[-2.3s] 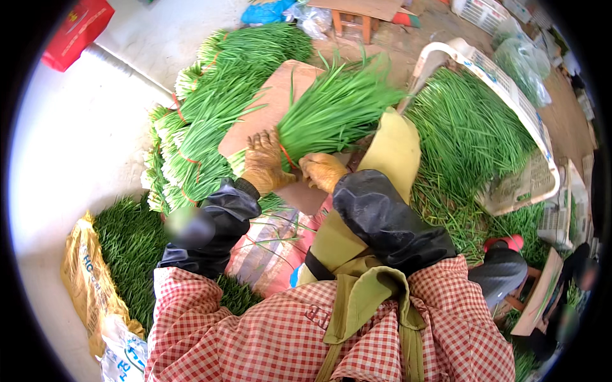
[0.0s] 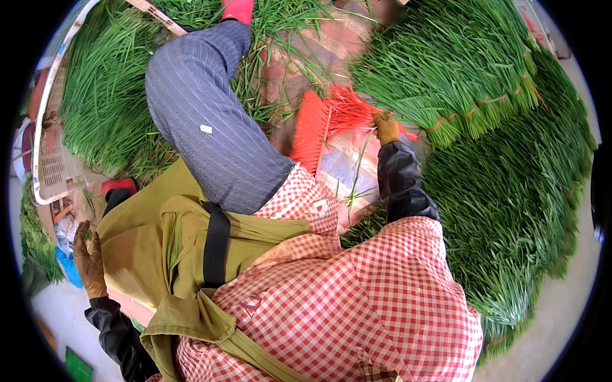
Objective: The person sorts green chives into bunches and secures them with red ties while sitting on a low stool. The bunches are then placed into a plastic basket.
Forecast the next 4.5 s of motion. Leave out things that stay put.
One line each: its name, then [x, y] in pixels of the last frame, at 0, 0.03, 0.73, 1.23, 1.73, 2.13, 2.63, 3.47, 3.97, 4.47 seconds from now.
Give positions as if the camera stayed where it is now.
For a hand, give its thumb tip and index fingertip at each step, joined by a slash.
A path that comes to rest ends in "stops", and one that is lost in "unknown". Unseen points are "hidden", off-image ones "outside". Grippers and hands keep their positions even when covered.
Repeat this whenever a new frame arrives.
bundle of red ties: [350, 108] [350, 109] [359, 103] [353, 108] [344, 105] [320, 87] [318, 62] [297, 101] [299, 80] [300, 101]
left hand: [93, 236]/[85, 224] [94, 235]/[86, 223] [105, 230]/[99, 217] [97, 241]/[89, 227] [99, 252]/[93, 240] [94, 258]/[87, 247] [95, 266]/[88, 255] [102, 232]/[96, 219] [102, 224]/[97, 212] [78, 213]/[75, 195]
right hand: [374, 115]/[370, 115] [376, 114]/[372, 115] [392, 120]/[392, 114] [389, 118]/[390, 119] [355, 111]/[361, 112] [309, 52]/[310, 54] [350, 115]/[348, 118] [286, 61]/[293, 59] [301, 48]/[299, 52] [315, 98]/[315, 104]

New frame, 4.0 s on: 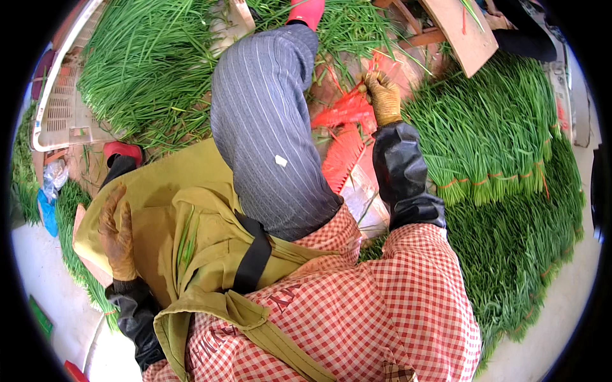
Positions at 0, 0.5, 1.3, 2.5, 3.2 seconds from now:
bundle of red ties: [347, 110] [351, 135] [286, 106] stops
single red tie: hidden hidden [121, 228] [162, 132] [95, 235]
left hand: [128, 207]/[122, 190] [111, 197]/[108, 172] [86, 286]/[89, 269] [141, 210]/[136, 206] [82, 242]/[92, 222]
right hand: [367, 87]/[363, 89] [377, 147]/[373, 150] [120, 206]/[127, 210] [182, 134]/[185, 130] [124, 221]/[126, 217]

